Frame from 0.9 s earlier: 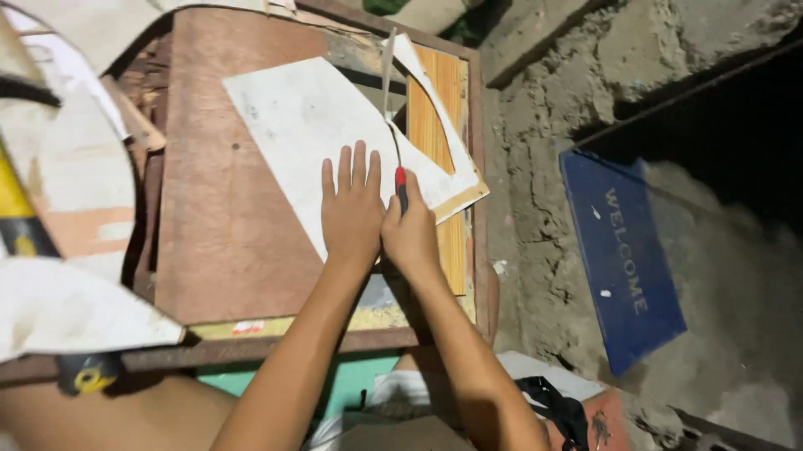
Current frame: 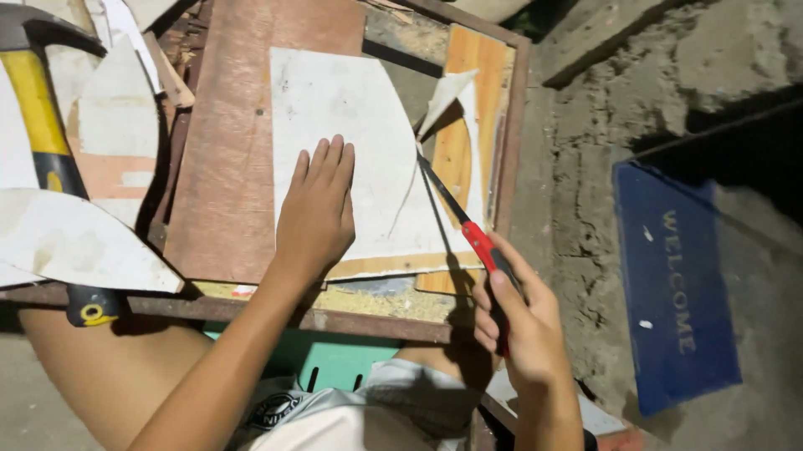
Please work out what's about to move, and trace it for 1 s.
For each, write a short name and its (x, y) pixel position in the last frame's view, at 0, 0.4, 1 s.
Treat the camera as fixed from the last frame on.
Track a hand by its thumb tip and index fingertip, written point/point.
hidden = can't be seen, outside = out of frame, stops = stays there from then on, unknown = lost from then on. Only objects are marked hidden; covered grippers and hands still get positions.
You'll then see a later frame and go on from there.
left hand: (343, 191)/(351, 147) (334, 181)/(322, 136) (341, 185)/(325, 139)
right hand: (490, 274)/(492, 231) (482, 277)/(488, 235) (465, 285)/(476, 246)

